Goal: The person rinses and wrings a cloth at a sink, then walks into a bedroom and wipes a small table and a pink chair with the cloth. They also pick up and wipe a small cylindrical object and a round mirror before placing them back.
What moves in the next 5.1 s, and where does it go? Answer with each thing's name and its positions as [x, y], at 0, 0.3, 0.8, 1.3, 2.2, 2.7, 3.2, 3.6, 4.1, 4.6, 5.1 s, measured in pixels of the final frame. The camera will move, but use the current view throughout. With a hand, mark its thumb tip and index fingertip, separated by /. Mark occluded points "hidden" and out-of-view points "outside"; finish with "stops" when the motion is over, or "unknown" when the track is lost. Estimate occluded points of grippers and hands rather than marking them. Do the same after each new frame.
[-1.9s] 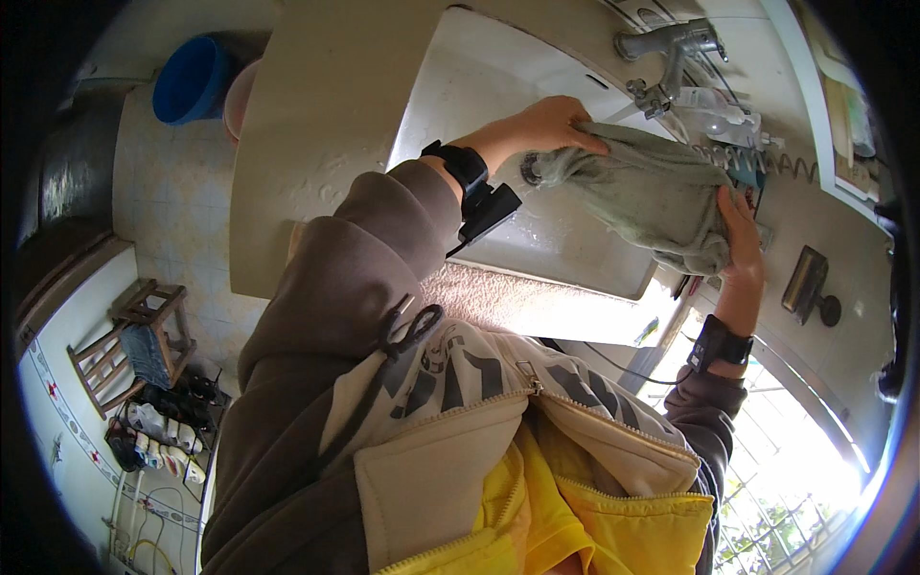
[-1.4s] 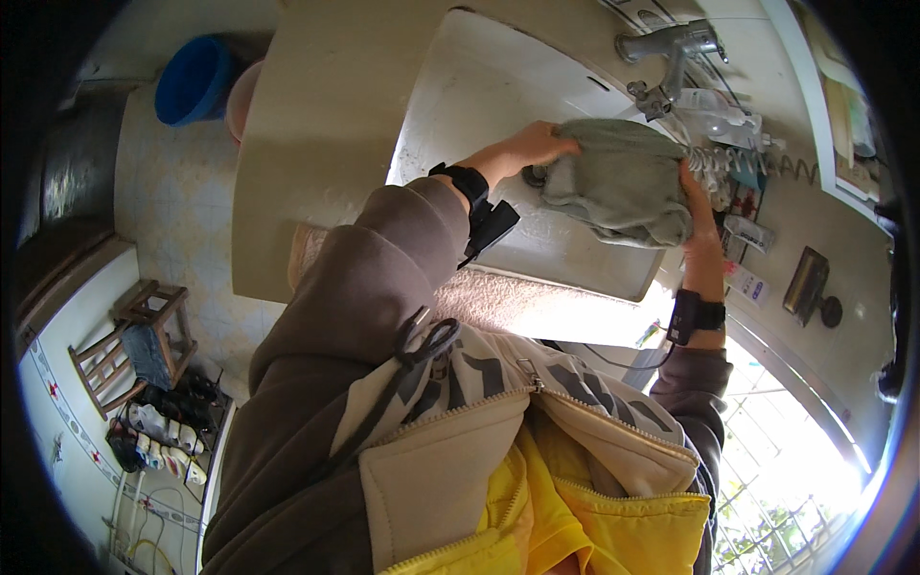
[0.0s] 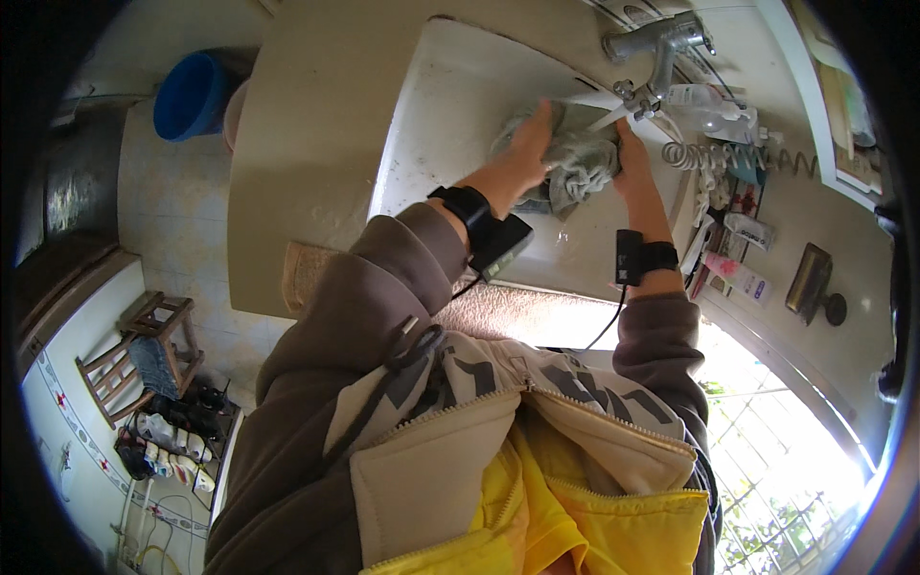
gray-green cloth: [572, 155] [562, 154] [569, 164] [614, 177] [553, 142] [553, 134] [571, 121] [569, 126] [560, 139] [547, 134] [584, 156]
left hand: [544, 101]/[568, 116] [538, 96]/[546, 102] [555, 138]/[568, 146] [548, 143]/[555, 147] [559, 107]/[564, 118] [578, 135]/[587, 159] [534, 88]/[530, 102] [535, 117]/[542, 124] [559, 133]/[552, 143] [565, 133]/[571, 147] [556, 140]/[559, 155]
right hand: [614, 115]/[598, 124] [582, 171]/[584, 168] [578, 132]/[589, 142] [654, 178]/[655, 154] [554, 136]/[579, 129] [588, 132]/[591, 117] [626, 150]/[609, 151] [605, 128]/[601, 125] [586, 143]/[586, 128] [571, 148]/[575, 142] [598, 165]/[604, 146]

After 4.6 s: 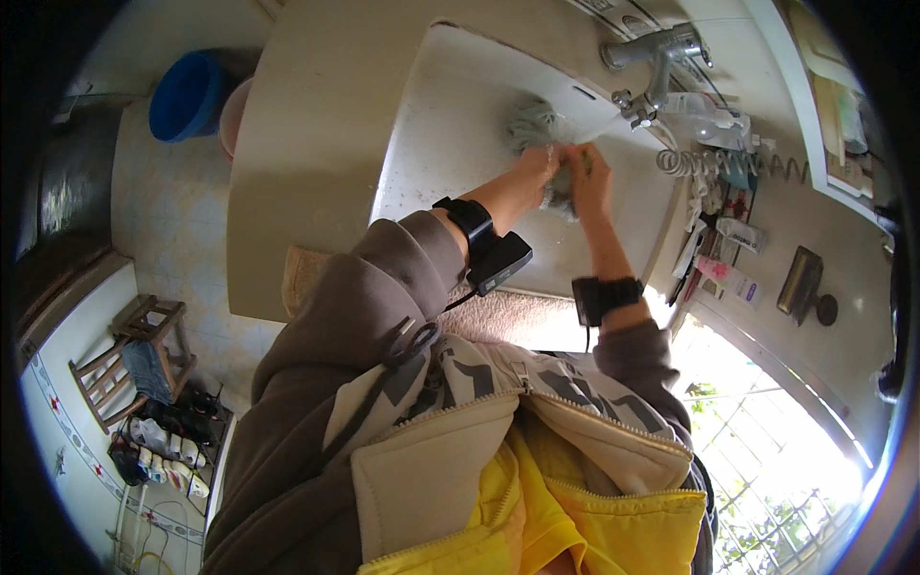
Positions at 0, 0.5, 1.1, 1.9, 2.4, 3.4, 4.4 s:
gray-green cloth: [543, 141] [580, 162] [576, 164] [577, 165] [559, 169] [554, 167] [525, 146]
left hand: [561, 140]/[566, 153] [552, 146]/[555, 161] [586, 192]/[593, 142] [564, 132]/[569, 149] [573, 141]/[565, 154] [557, 126]/[557, 136] [543, 131]/[544, 130]
right hand: [567, 154]/[571, 149] [593, 171]/[600, 153] [619, 147]/[605, 147] [611, 150]/[597, 143] [607, 144]/[588, 148] [559, 136]/[563, 137] [581, 195]/[593, 168]

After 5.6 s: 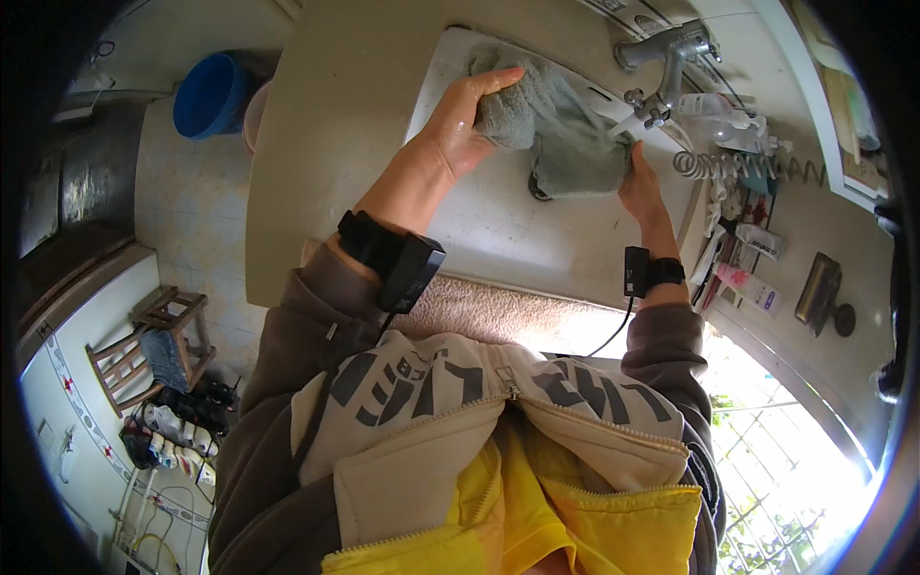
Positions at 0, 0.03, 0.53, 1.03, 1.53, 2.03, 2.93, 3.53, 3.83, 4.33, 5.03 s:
gray-green cloth: [549, 126] [549, 127] [555, 147] [569, 147] [547, 132] [573, 150] [667, 206] [617, 208] [594, 206] [554, 186] [543, 163]
left hand: [524, 68]/[538, 72] [518, 67]/[534, 72] [507, 84]/[540, 95] [566, 123]/[577, 123] [497, 97]/[518, 96] [581, 144]/[570, 144] [592, 165]/[575, 188] [614, 211]/[633, 220] [579, 189]/[595, 201] [552, 187]/[557, 184] [563, 216]/[514, 168]
right hand: [618, 148]/[599, 145] [616, 149]/[597, 144] [616, 153]/[602, 145] [572, 177]/[562, 151] [638, 162]/[618, 143] [588, 151]/[605, 145] [711, 257]/[737, 209] [666, 227]/[650, 200] [619, 168]/[587, 151] [608, 153]/[558, 125] [520, 147]/[538, 145]

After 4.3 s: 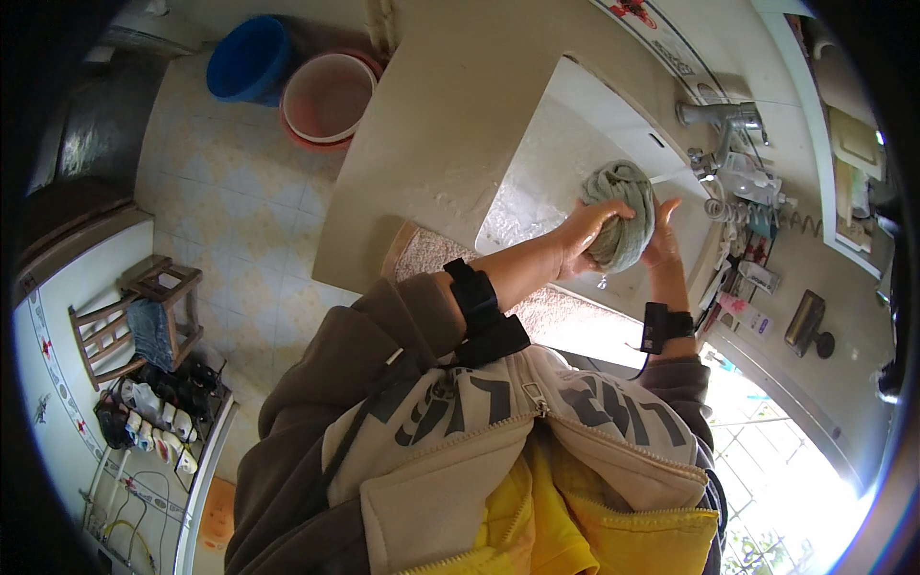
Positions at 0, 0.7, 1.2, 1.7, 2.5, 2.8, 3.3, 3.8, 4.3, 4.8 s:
gray-green cloth: [621, 213] [615, 192] [633, 210] [485, 82] [431, 153] [428, 153] stops
metal sink drain stopper: [593, 208] [593, 208] [593, 208] [593, 208] [593, 208] [593, 208] [593, 208] [585, 201] [579, 207] [641, 60]
left hand: [627, 214]/[624, 212] [626, 239]/[585, 191] [644, 248]/[624, 201] [514, 136]/[471, 78] [435, 202]/[401, 145] [437, 199]/[405, 143] [439, 192]/[403, 135] stops
right hand: [670, 194]/[624, 161] [602, 175]/[614, 176] [622, 190]/[595, 179] [505, 98]/[537, 70] [591, 169]/[604, 165] [563, 250]/[567, 232] [733, 145]/[743, 126] [590, 206]/[592, 190] [583, 210]/[582, 191] [640, 67]/[670, 68]

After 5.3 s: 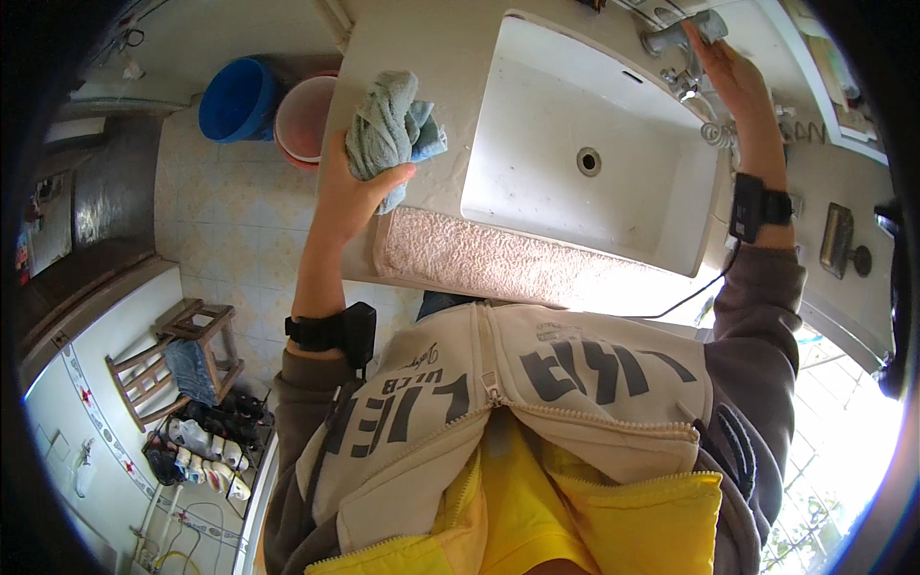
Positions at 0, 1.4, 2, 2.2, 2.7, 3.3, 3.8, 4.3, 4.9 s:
gray-green cloth: [392, 132] [385, 138] [387, 135] [386, 138] [385, 138] [397, 127] [401, 143] [231, 208] [207, 219]
left hand: [412, 168]/[371, 129] [401, 182]/[364, 132] [402, 180]/[365, 133] [403, 182]/[366, 132] [400, 180]/[363, 130] [421, 168]/[364, 120] [434, 174]/[363, 128] [240, 253]/[229, 202] [201, 267]/[191, 230]
right hand: [716, 39]/[702, 23] [590, 103]/[628, 113] [517, 228]/[492, 211] [632, 237]/[624, 201] [596, 238]/[605, 231] [632, 158]/[638, 147] [680, 62]/[688, 56] [521, 129]/[523, 101] [617, 163]/[618, 156]

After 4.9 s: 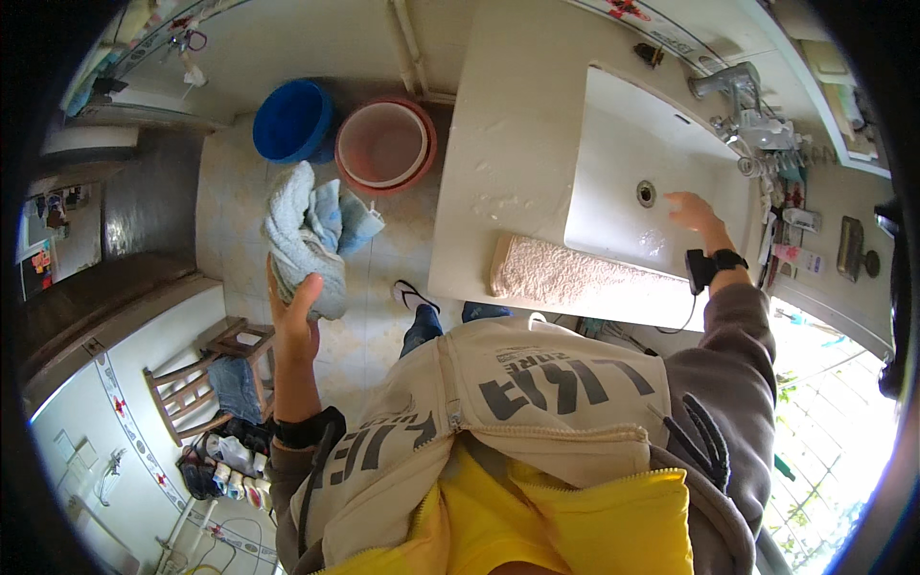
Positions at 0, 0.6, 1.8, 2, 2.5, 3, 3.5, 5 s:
gray-green cloth: [313, 234] [379, 225] [235, 297] [219, 311] [185, 313] [107, 231] [76, 238] [87, 86]
left hand: [311, 283]/[289, 244] [388, 285]/[353, 222] [238, 328]/[227, 298] [219, 333]/[210, 310] [185, 330]/[184, 310] [112, 241]/[109, 235] [64, 233]/[66, 221] unknown
right hand: [666, 194]/[665, 186] [756, 81]/[742, 74] [538, 158]/[548, 123] [633, 182]/[645, 182] [651, 119]/[665, 103] [131, 204]/[132, 189] [78, 223]/[84, 218] unknown

